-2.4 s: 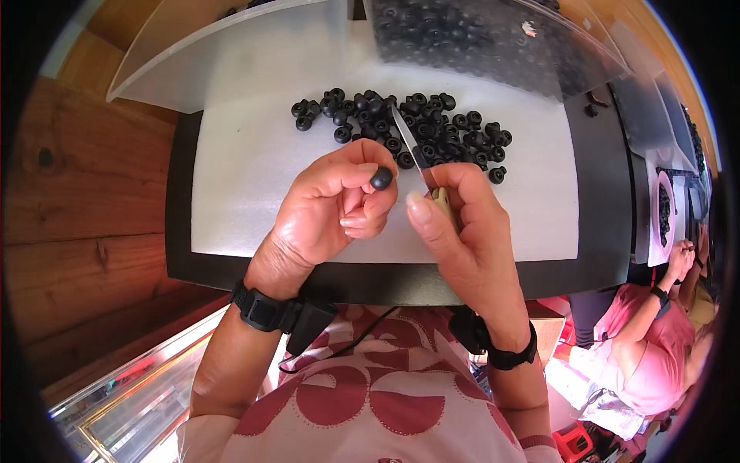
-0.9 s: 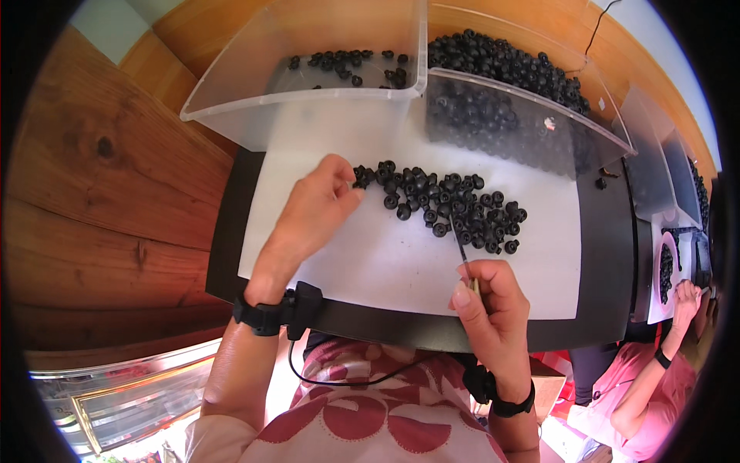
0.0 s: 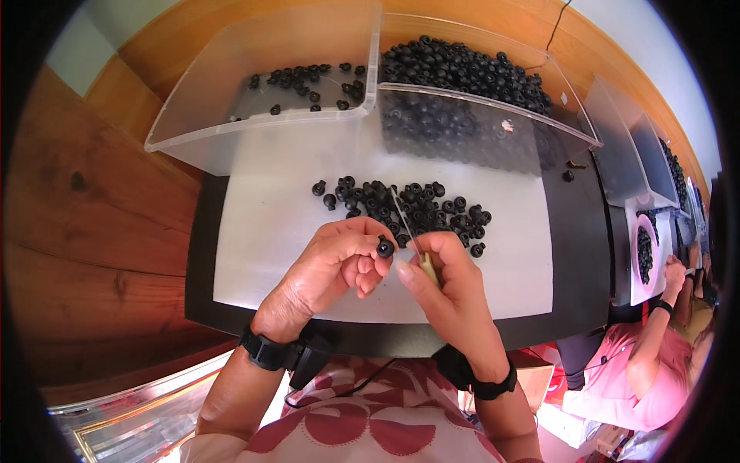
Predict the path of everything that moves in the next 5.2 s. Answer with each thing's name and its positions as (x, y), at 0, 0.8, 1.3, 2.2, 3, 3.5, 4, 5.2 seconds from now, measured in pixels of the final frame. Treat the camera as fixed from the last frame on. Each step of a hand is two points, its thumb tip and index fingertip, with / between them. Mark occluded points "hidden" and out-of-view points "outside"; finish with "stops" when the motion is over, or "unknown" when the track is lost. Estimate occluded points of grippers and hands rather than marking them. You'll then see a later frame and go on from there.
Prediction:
small paring knife: (417, 249) (417, 244) (403, 263) (424, 247) (408, 281) (405, 280) (404, 281) (419, 252)
black plastic knob: (385, 248) (386, 233) (381, 234) (394, 266) (388, 249) (386, 251) (386, 251) (389, 273)
left hand: (375, 239)/(386, 245) (373, 219)/(394, 232) (365, 226)/(386, 240) (387, 249)/(403, 268) (374, 243)/(373, 273) (372, 245)/(363, 276) (371, 239)/(379, 267) (386, 256)/(390, 277)
right hand: (401, 268)/(414, 251) (422, 264)/(425, 257) (401, 281)/(414, 267) (405, 265)/(410, 262) (407, 298)/(416, 281) (405, 301)/(417, 282) (405, 301)/(416, 283) (398, 264)/(405, 268)

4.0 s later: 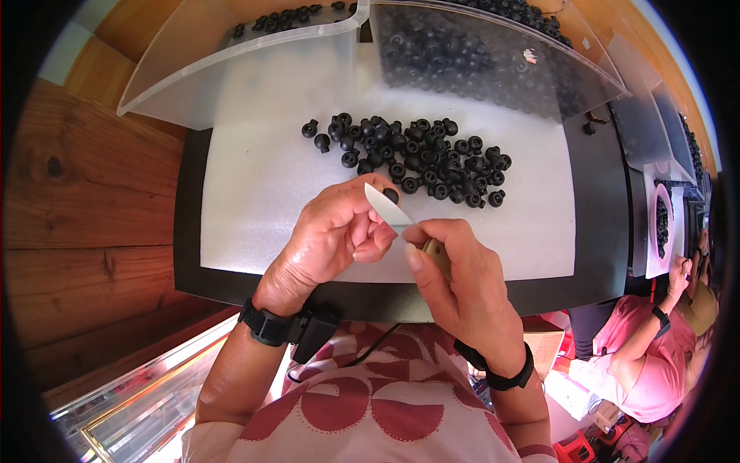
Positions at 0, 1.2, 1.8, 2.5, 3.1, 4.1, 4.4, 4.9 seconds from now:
small paring knife: (412, 233) (429, 197) (410, 247) (413, 240) (426, 210) (425, 204) (445, 206) (459, 233)
black plastic knob: (390, 197) (393, 223) (388, 209) (391, 204) (390, 213) (391, 235) (308, 165) hidden
left hand: (370, 183)/(381, 217) (388, 202)/(395, 228) (370, 209)/(370, 225) (370, 191)/(385, 215) (378, 191)/(397, 212) (392, 214)/(389, 241) (277, 146)/(318, 172) (173, 47)/(197, 35)
right hand: (413, 258)/(426, 236) (404, 212)/(413, 218) (412, 269)/(426, 249) (415, 260)/(428, 242) (416, 235)/(430, 223) (406, 224)/(415, 226) (426, 236)/(434, 233) (439, 261)/(447, 251)

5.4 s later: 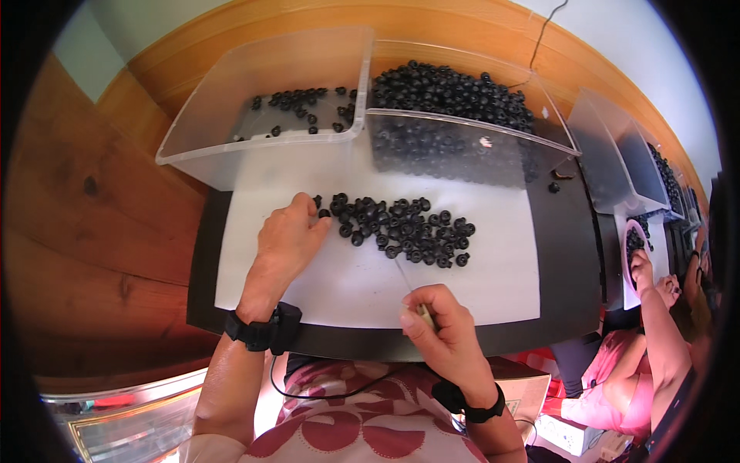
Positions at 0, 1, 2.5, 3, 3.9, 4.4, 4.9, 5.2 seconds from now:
small paring knife: (414, 294) (406, 261) (396, 294) (393, 292) (395, 270) (398, 265) (425, 282) (432, 281)
black plastic knob: (324, 214) (386, 274) (378, 269) (376, 269) (370, 273) (372, 288) hidden hidden
left hand: (325, 220)/(312, 215) (382, 267)/(388, 270) (364, 265)/(381, 262) (364, 268)/(380, 263) (360, 264)/(374, 263) (363, 276)/(377, 278) (203, 124)/(220, 113) (312, 224)/(322, 215)
right hand: (403, 316)/(412, 304) (398, 276)/(409, 265) (397, 311)/(407, 297) (394, 310)/(404, 295) (381, 286)/(396, 272) (383, 282)/(391, 279) (408, 299)/(416, 292) (418, 301)/(424, 293)

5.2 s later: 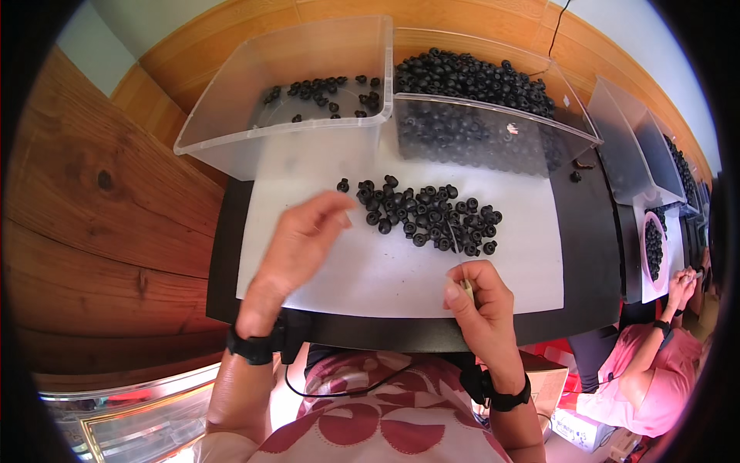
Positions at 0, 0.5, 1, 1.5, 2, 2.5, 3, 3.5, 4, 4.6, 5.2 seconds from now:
small paring knife: (461, 269) (438, 278) (446, 270) (427, 240) (436, 241) (433, 246) (423, 264) (415, 274) (417, 274) (417, 273) (428, 255)
black plastic knob: (372, 218) (370, 212) (389, 233) (402, 251) (410, 262) (402, 252) (397, 248) (399, 248) (399, 247) (399, 247) (397, 254)
left hand: (338, 211)/(349, 202) (368, 226)/(366, 210) (381, 234)/(388, 221) (397, 235)/(409, 244) (399, 246)/(404, 251) (394, 241)/(402, 243) (387, 238)/(395, 239) (384, 242)/(393, 239) (382, 244)/(392, 239) (382, 240)/(392, 238) (388, 244)/(394, 245)
right hand: (447, 289)/(453, 280) (430, 298)/(438, 282) (436, 285)/(444, 270) (410, 254)/(420, 253) (418, 254)/(420, 259) (413, 256)/(422, 258) (423, 278)/(432, 272) (414, 290)/(427, 280) (415, 290)/(428, 278) (416, 287)/(428, 277) (417, 269)/(430, 262)

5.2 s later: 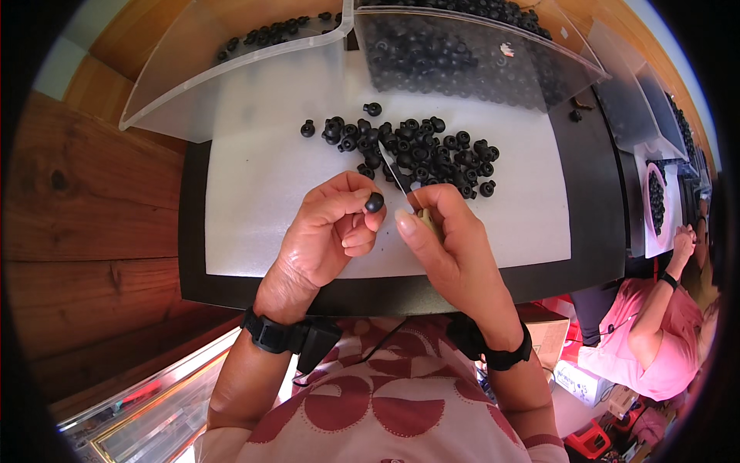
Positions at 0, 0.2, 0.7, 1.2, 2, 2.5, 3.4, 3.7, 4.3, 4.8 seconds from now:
small paring knife: (413, 201) (393, 199) (400, 197) (402, 199) (462, 210) (473, 218) (425, 203) (430, 197) (401, 191) (409, 192)
black plastic knob: (373, 203) (381, 210) (373, 220) (374, 215) (184, 96) hidden hidden hidden hidden hidden
left hand: (362, 191)/(370, 192) (366, 197)/(373, 201) (365, 199)/(372, 209) (367, 197)/(372, 204) (167, 97)/(192, 87) (245, 130)/(260, 122) (395, 223)/(394, 212) (385, 208)/(392, 203) (373, 202)/(395, 206) (372, 204)/(395, 207)
right hand: (399, 220)/(416, 209) (379, 214)/(397, 206) (380, 210)/(393, 213) (384, 212)/(398, 213) (449, 232)/(450, 230) (457, 237)/(458, 235) (416, 221)/(421, 210) (423, 202)/(424, 200) (386, 211)/(401, 203) (393, 207)/(401, 202)

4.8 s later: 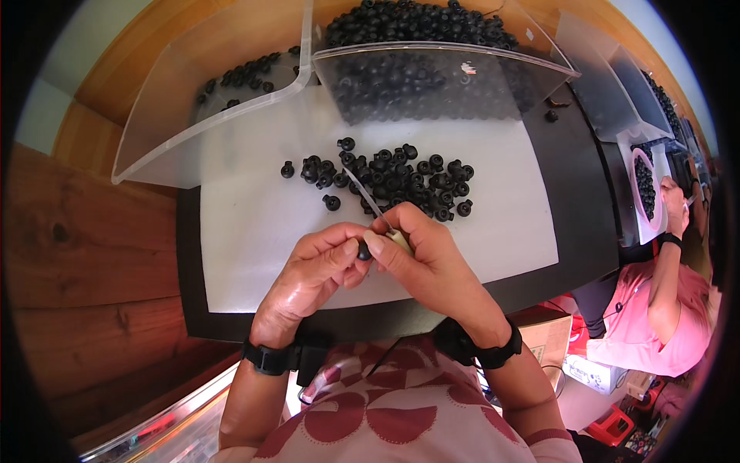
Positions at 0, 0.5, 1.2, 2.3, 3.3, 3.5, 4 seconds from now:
small paring knife: (385, 223) (386, 267) (385, 270) (376, 259) (379, 240) (401, 229) (435, 248)
black plastic knob: (363, 250) (357, 242) (357, 244) (358, 239) (353, 258) (346, 254) hidden
left hand: (350, 239)/(374, 239) (339, 236)/(365, 240) (337, 241)/(364, 240) (338, 237)/(362, 233) (341, 245)/(357, 224) (328, 243)/(347, 218) (129, 142)/(147, 115)
right hand: (371, 240)/(379, 233) (386, 285)/(399, 268) (387, 288)/(400, 270) (376, 275)/(390, 259) (359, 250)/(371, 255) (381, 247)/(391, 255) (418, 261)/(419, 263)

